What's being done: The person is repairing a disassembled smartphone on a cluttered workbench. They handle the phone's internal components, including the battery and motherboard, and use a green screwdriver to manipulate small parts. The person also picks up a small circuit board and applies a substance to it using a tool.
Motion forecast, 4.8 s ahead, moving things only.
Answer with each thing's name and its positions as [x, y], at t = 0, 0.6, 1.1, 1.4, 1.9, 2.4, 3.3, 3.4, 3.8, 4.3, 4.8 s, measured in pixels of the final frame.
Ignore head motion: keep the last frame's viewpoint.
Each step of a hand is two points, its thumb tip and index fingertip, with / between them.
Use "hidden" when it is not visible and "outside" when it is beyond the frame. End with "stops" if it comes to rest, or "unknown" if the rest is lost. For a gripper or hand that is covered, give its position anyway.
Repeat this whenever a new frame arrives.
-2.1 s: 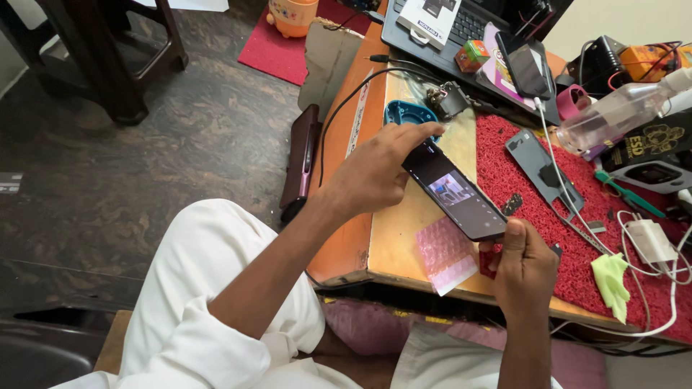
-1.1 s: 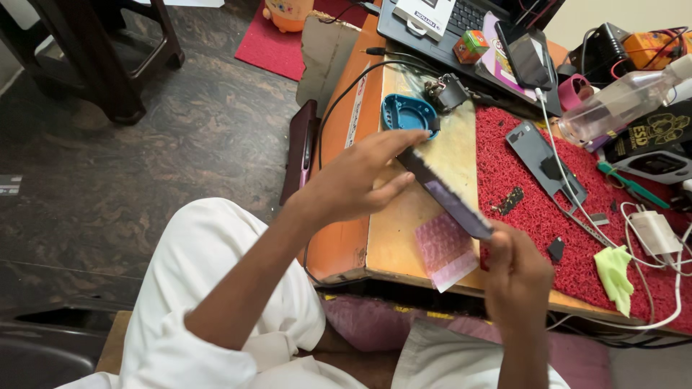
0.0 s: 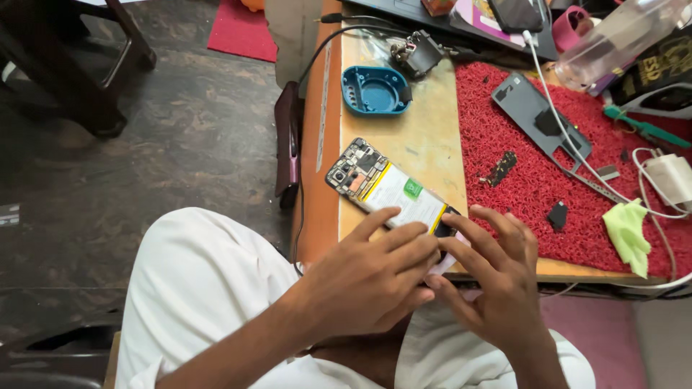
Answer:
left hand: [431, 298]/[425, 265] [413, 287]/[416, 270] [412, 292]/[411, 280] [416, 289]/[419, 276] [438, 290]/[420, 268] [430, 295]/[409, 281] [431, 286]/[427, 265] [430, 286]/[425, 267] [438, 287]/[429, 264] [438, 286]/[427, 265] [421, 286]/[411, 269]
right hand: [432, 276]/[442, 240] [431, 283]/[440, 237] [447, 268]/[457, 225] [445, 275]/[440, 242] [442, 278]/[441, 243] [444, 279]/[441, 244] [442, 277]/[440, 245] [442, 278]/[441, 246] [447, 269]/[439, 243] [466, 265]/[444, 236] [455, 266]/[437, 242]

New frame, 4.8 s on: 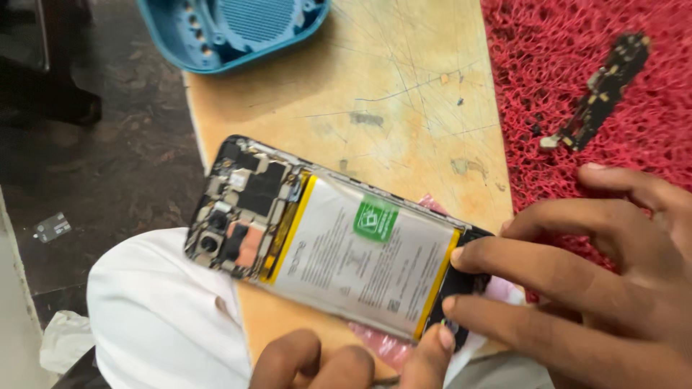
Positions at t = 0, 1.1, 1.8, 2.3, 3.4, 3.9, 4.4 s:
left hand: [443, 381]/[419, 355] outside/[445, 383] outside outside/[443, 382] [380, 376]/[409, 375] unknown
right hand: [508, 336]/[459, 307] [499, 358]/[459, 313] [527, 354]/[461, 308] [501, 362]/[462, 316] [522, 362]/[471, 322] [529, 324]/[494, 322] [516, 329]/[480, 319]

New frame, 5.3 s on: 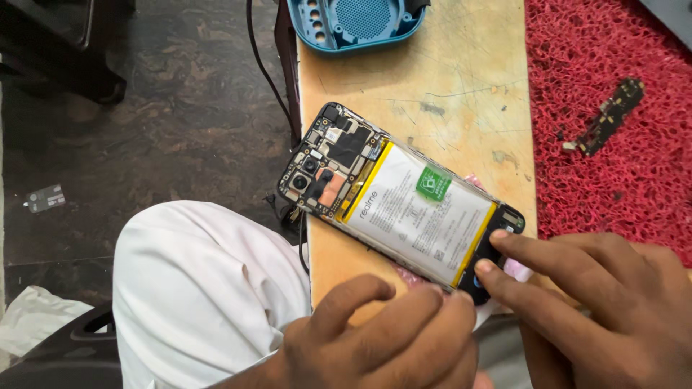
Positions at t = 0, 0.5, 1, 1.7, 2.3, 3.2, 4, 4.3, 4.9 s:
left hand: [467, 348]/[461, 330] [485, 346]/[470, 298] [476, 334]/[477, 297] [476, 332]/[471, 297] [474, 335]/[475, 295] [471, 335]/[476, 298] [470, 332]/[477, 295] [468, 334]/[475, 296] [463, 330]/[475, 300]
right hand: [521, 307]/[491, 269] [555, 293]/[504, 229] [561, 269]/[541, 193] [565, 258]/[516, 232] [572, 264]/[526, 229] [570, 275]/[522, 224] [551, 269]/[509, 229] stops

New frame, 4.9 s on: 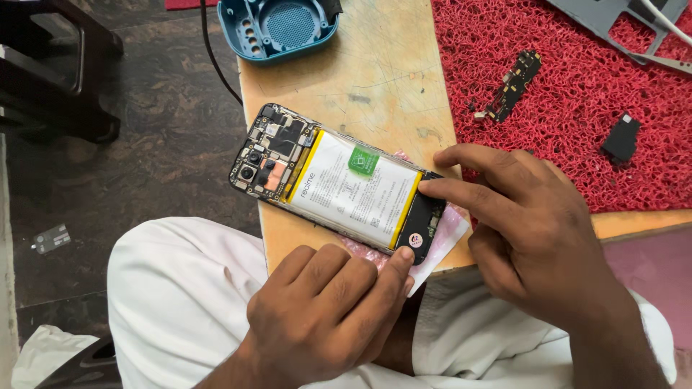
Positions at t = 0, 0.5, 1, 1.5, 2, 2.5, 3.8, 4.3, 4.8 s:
left hand: [402, 280]/[404, 251] [400, 279]/[401, 253] [399, 280]/[401, 250] [393, 287]/[405, 253] [395, 289]/[411, 256] [398, 289]/[414, 254] stops
right hand: [480, 227]/[434, 187] [481, 227]/[433, 188] [479, 226]/[432, 188] [478, 221]/[434, 185] [480, 220]/[435, 184] [479, 220]/[436, 184] [482, 221]/[439, 178] [483, 217]/[449, 171] [481, 219]/[455, 186]

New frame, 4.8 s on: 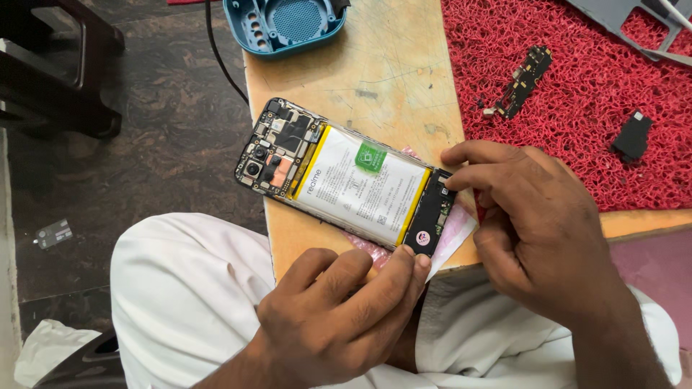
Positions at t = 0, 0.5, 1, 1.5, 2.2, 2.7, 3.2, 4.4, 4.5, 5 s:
left hand: [412, 282]/[425, 257] [412, 280]/[423, 258] [409, 284]/[421, 260] [409, 286]/[421, 261] [405, 280]/[419, 260] [407, 285]/[419, 257] [404, 299]/[421, 263] [406, 378]/[429, 323] outside/[428, 337] [408, 342]/[425, 300]
right hand: [488, 218]/[463, 184] [491, 221]/[448, 179] [489, 219]/[447, 178] [488, 220]/[445, 176] [484, 221]/[444, 175] [480, 222]/[442, 175] [486, 221]/[447, 172] [457, 157]/[444, 139] [478, 182]/[461, 168] [474, 195]/[458, 174]

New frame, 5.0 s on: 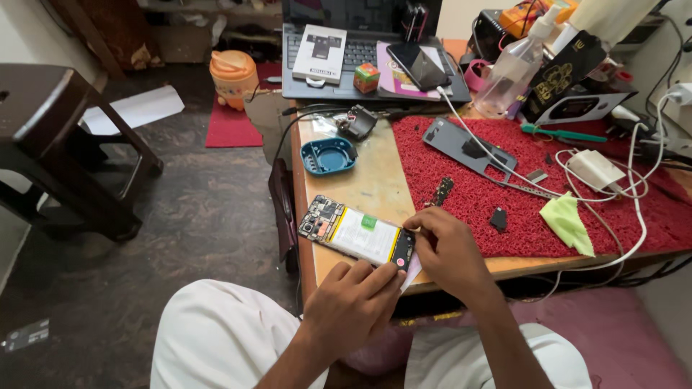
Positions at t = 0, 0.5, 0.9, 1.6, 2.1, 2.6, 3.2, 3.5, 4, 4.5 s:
black plastic cover with round sticker: [403, 250] [428, 237] [497, 178] stops
small black speaker module: [498, 219] [498, 219] [498, 219] [502, 223] [446, 243] [406, 256] stops
right hand: [419, 235]/[411, 226] [447, 213]/[446, 213] [537, 197]/[540, 190] [501, 225]/[506, 199] [455, 239]/[452, 224] [415, 249]/[408, 233] [410, 250]/[405, 237] [407, 254]/[403, 240] [407, 255]/[404, 244] [423, 273]/[400, 249]

